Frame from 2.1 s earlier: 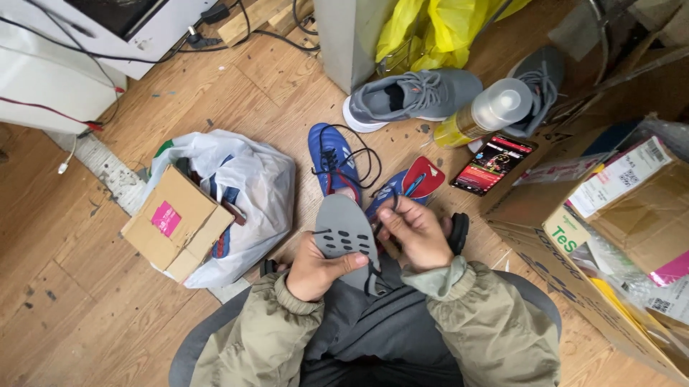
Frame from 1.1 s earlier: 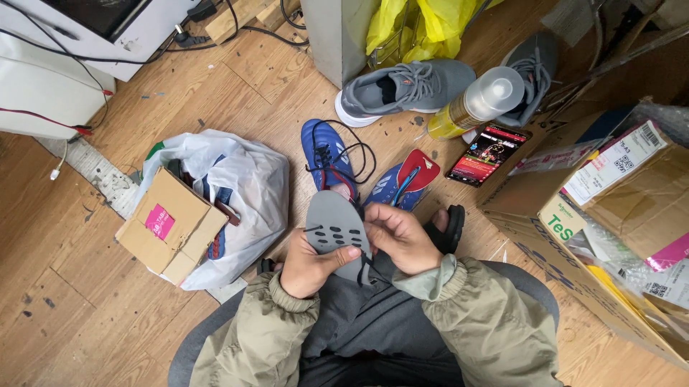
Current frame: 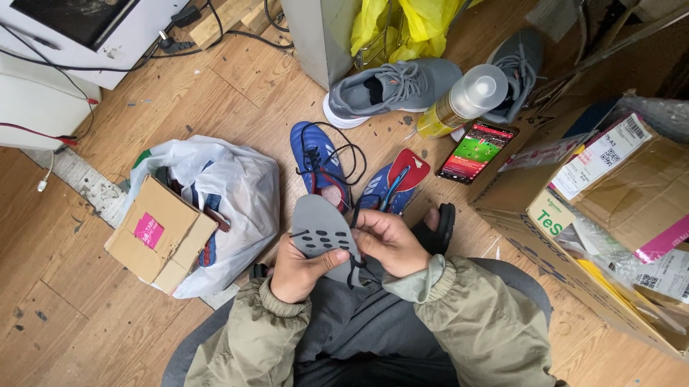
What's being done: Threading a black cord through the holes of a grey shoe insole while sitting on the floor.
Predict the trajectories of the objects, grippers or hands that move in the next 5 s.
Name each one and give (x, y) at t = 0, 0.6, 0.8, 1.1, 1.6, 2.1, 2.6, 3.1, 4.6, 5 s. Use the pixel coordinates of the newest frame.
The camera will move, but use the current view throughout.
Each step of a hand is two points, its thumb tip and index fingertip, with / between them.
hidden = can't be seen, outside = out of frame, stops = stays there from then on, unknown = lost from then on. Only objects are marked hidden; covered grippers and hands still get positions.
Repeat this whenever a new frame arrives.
grey shoe insole: (325, 240) (326, 240) (326, 240) (323, 237) (328, 241) (309, 232) (284, 228) (312, 237) (304, 219) (308, 219)
black cord: (354, 261) (360, 262) (356, 260) (354, 259) (355, 262) (339, 248) (306, 226) (342, 227) (330, 220) (326, 222)
left hand: (344, 256)/(342, 246) (345, 255)/(343, 248) (346, 256)/(343, 249) (344, 254)/(341, 246) (351, 259)/(347, 245) (329, 240)/(324, 228) (294, 217)/(284, 212) (320, 223)/(312, 225) (289, 209)/(299, 215) (293, 213)/(301, 222)
right hand: (350, 230)/(345, 236) (358, 219)/(355, 228) (354, 222)/(352, 228) (350, 230)/(349, 235) (359, 215)/(355, 223) (354, 225)/(341, 237) (340, 263)/(335, 245) (341, 230)/(360, 240) (345, 215)/(349, 223) (342, 218)/(342, 217)

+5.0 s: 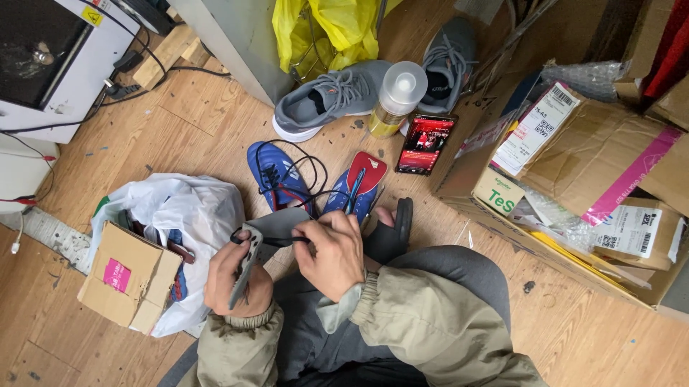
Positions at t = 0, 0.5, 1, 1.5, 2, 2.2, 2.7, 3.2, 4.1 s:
grey shoe insole: (258, 241) (269, 249) (264, 261) (245, 262) (271, 247) (275, 247) (282, 252) stops
black cord: (280, 241) (290, 238) (286, 240) (285, 256) (305, 257) (308, 259) (316, 253) (314, 246) (314, 266)
left hand: (241, 238)/(253, 245) (265, 252)/(261, 248) (262, 251)/(258, 249) (263, 247)/(257, 242) (287, 252)/(278, 240) (290, 254)/(283, 240) (295, 256)/(290, 245) (297, 251)/(291, 239) (298, 248)/(292, 243)
right hand: (299, 233)/(297, 232) (303, 240)/(295, 232) (301, 247)/(301, 251) (304, 288)/(326, 286) (303, 226)/(304, 248) (302, 239)/(296, 239) (312, 222)/(313, 232) (323, 224)/(306, 218) (316, 227)/(309, 247)

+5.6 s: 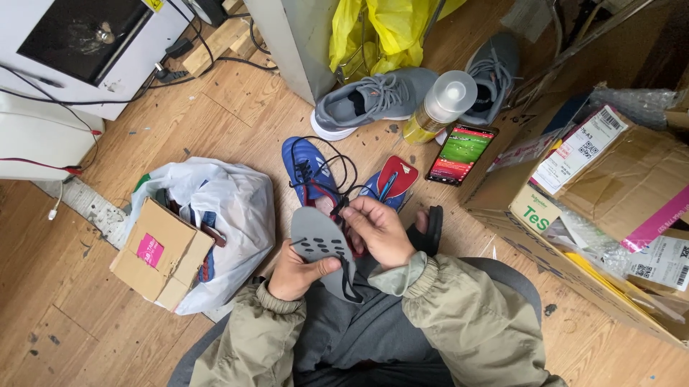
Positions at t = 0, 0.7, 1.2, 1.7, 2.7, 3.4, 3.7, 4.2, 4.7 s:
grey shoe insole: (324, 248) (316, 253) (316, 253) (316, 255) (313, 278) (257, 247) (92, 318) (168, 312) (283, 262)
black cord: (346, 269) (341, 253) (343, 258) (337, 239) (343, 242) (327, 218) (245, 229) (276, 242) (334, 226)
left hand: (340, 262)/(337, 255) (339, 264)/(336, 255) (342, 263)/(339, 258) (340, 267)/(336, 264) (329, 284)/(330, 269) (270, 260)/(268, 239) (53, 311)/(32, 291) (171, 320)/(161, 292) (314, 272)/(306, 242)
right hand: (347, 211)/(344, 222) (342, 218)/(341, 232) (338, 223)/(338, 235) (342, 215)/(338, 235) (354, 198)/(356, 205) (415, 170)/(404, 169) (421, 179)/(411, 179) (361, 202)/(345, 200) (331, 243)/(317, 237)

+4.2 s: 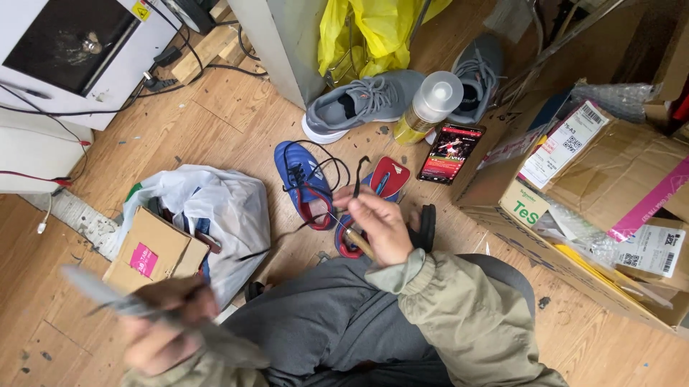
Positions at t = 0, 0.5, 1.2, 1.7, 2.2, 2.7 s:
grey shoe insole: (162, 319) (276, 267) (289, 280) (181, 343) (299, 262) (298, 257)
black cord: (269, 247) (327, 229) (333, 244) (206, 314) (318, 231) (328, 223)
left hand: (165, 327)/(154, 299) (307, 276)/(299, 247) (300, 303)/(299, 288) (181, 337)/(192, 332) (311, 280)/(306, 281) (311, 273)/(307, 271)
right hand: (353, 206)/(338, 204) (324, 247)/(310, 241) (364, 208)/(350, 208) (375, 192)/(363, 199) (322, 253)/(316, 256) (362, 204)/(350, 206)

